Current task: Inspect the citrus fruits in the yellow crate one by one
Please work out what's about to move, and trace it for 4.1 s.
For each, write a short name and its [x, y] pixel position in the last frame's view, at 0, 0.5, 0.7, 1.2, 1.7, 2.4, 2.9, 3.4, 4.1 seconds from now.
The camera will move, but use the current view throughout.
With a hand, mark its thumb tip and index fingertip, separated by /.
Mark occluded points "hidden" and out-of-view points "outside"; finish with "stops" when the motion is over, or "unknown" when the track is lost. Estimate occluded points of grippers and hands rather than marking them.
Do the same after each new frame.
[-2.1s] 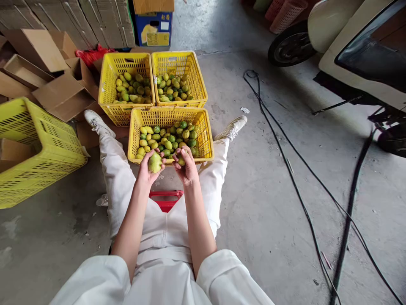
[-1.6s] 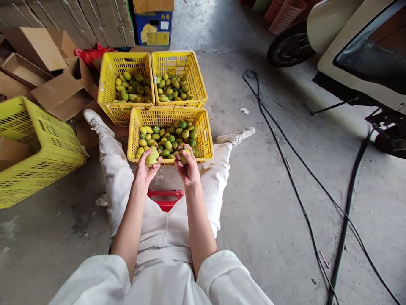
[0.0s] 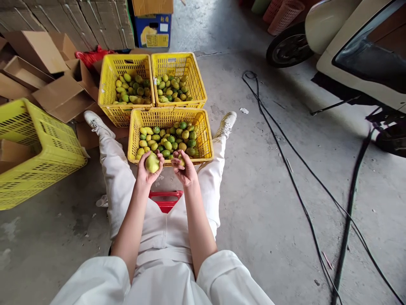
large yellow-green citrus fruit: [152, 164] [150, 156] [149, 158] [149, 157] [152, 154] [155, 153] [156, 154] [156, 156] [153, 161]
small yellowish citrus fruit: [180, 162] [186, 153] [184, 159] [184, 154] [185, 153] [181, 158] [181, 157] stops
right hand: [179, 150]/[181, 152] [187, 147]/[184, 144] [184, 150]/[188, 151] [184, 151]/[185, 145] [191, 148]/[187, 144] [183, 150]/[183, 150] [177, 155]/[180, 150] [181, 152]/[178, 146] [184, 149]/[181, 145]

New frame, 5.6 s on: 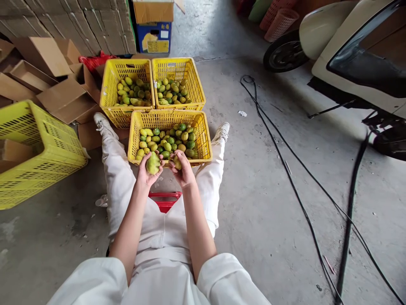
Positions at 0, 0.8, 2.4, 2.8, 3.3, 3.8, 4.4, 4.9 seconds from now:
large yellow-green citrus fruit: [153, 164] [146, 177] hidden hidden hidden hidden hidden hidden
small yellowish citrus fruit: [178, 162] [184, 78] hidden hidden hidden hidden hidden hidden
yellow citrus fruit: hidden hidden hidden hidden hidden [158, 143] [158, 139] [155, 152]
light green citrus fruit: hidden hidden [169, 146] [169, 146] hidden hidden [182, 141] [185, 156]
left hand: [152, 152]/[156, 152] [147, 171]/[146, 171] [154, 146]/[151, 145] [156, 153]/[157, 147] [159, 150]/[156, 146] [161, 147]/[155, 142] [165, 139]/[159, 138] [153, 146]/[155, 147]
right hand: [177, 152]/[178, 153] [209, 79]/[190, 78] [182, 154]/[182, 156] [179, 157]/[178, 158] [166, 150]/[168, 145] unknown

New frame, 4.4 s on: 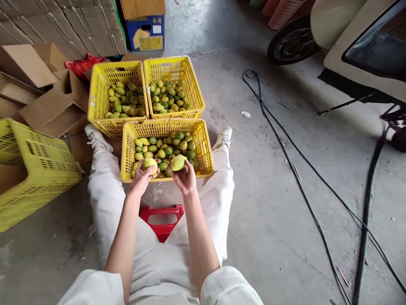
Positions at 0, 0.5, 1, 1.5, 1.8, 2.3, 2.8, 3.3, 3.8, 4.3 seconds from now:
yellow citrus fruit: [150, 165] [146, 184] [147, 189] [143, 188] [147, 196] [136, 191] [148, 188] [146, 183] [148, 185] [149, 191]
light green citrus fruit: [178, 163] [182, 183] [179, 190] [187, 180] [184, 188] [185, 193] [182, 184] [177, 183] [176, 188] [178, 193]
left hand: [157, 166]/[151, 163] [143, 179]/[146, 177] [143, 186]/[148, 180] [138, 185]/[144, 176] [144, 185]/[152, 184] [132, 179]/[139, 181] [142, 181]/[150, 178] [141, 183]/[145, 171] [140, 184]/[146, 170] [145, 180]/[152, 176]
right hand: [185, 158]/[179, 157] [190, 177]/[185, 174] [178, 182]/[177, 181] [192, 180]/[187, 172] [187, 182]/[182, 176] [188, 186]/[183, 174] [188, 180]/[182, 173] [186, 182]/[180, 173] [183, 183]/[176, 179] [180, 189]/[179, 177]

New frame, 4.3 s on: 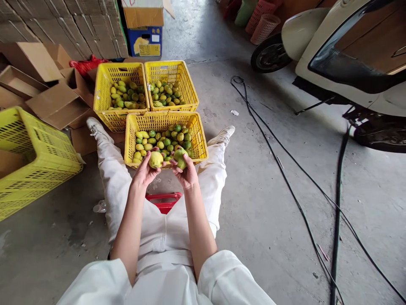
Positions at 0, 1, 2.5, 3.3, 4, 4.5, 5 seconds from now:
yellow citrus fruit: [155, 160] [154, 155] [154, 157] [146, 159] [150, 160] [157, 158] [155, 166]
left hand: [153, 150]/[157, 147] [151, 152]/[151, 145] [150, 152]/[154, 146] [143, 150]/[147, 147] [150, 152]/[153, 150] [150, 154]/[158, 149] [156, 157]/[157, 157]
right hand: [183, 153]/[181, 146] [185, 152]/[182, 145] [190, 153]/[187, 145] [190, 152]/[186, 145] [185, 152]/[181, 148] [190, 150]/[184, 147] [193, 150]/[188, 150]

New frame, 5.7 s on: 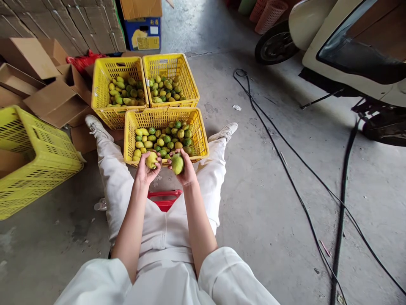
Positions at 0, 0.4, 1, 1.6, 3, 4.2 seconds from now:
yellow citrus fruit: [151, 160] [152, 159] [153, 150] [154, 154] [155, 156] [147, 160]
light green citrus fruit: [178, 164] [182, 159] [182, 150] [181, 151] [178, 152] [181, 153]
left hand: [149, 152]/[153, 150] [149, 151]/[155, 148] [147, 149]/[151, 141] [148, 148]/[154, 141] [150, 151]/[156, 147] [144, 149]/[149, 152]
right hand: [180, 150]/[178, 152] [186, 150]/[182, 146] [189, 148]/[187, 138] [188, 146]/[182, 139] [182, 149]/[180, 140] [189, 147]/[185, 145]

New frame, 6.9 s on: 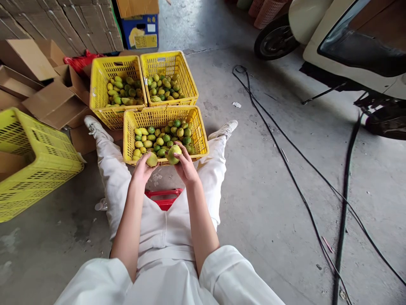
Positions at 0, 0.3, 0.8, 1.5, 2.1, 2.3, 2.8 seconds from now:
yellow citrus fruit: [151, 159] [151, 156] [151, 155] [147, 153] [147, 152] [146, 152] [151, 153]
light green citrus fruit: [174, 154] [183, 156] [175, 154] [179, 151] [178, 149] [175, 149] [174, 150]
left hand: [151, 153]/[149, 150] [148, 147]/[149, 148] [147, 149]/[147, 147] [137, 148]/[142, 144] [139, 148]/[146, 142] [139, 145]/[147, 140] [143, 148]/[148, 142]
right hand: [174, 154]/[176, 143] [182, 151]/[182, 144] [179, 151]/[179, 145] [186, 148]/[181, 144] [184, 145]/[180, 138] stops

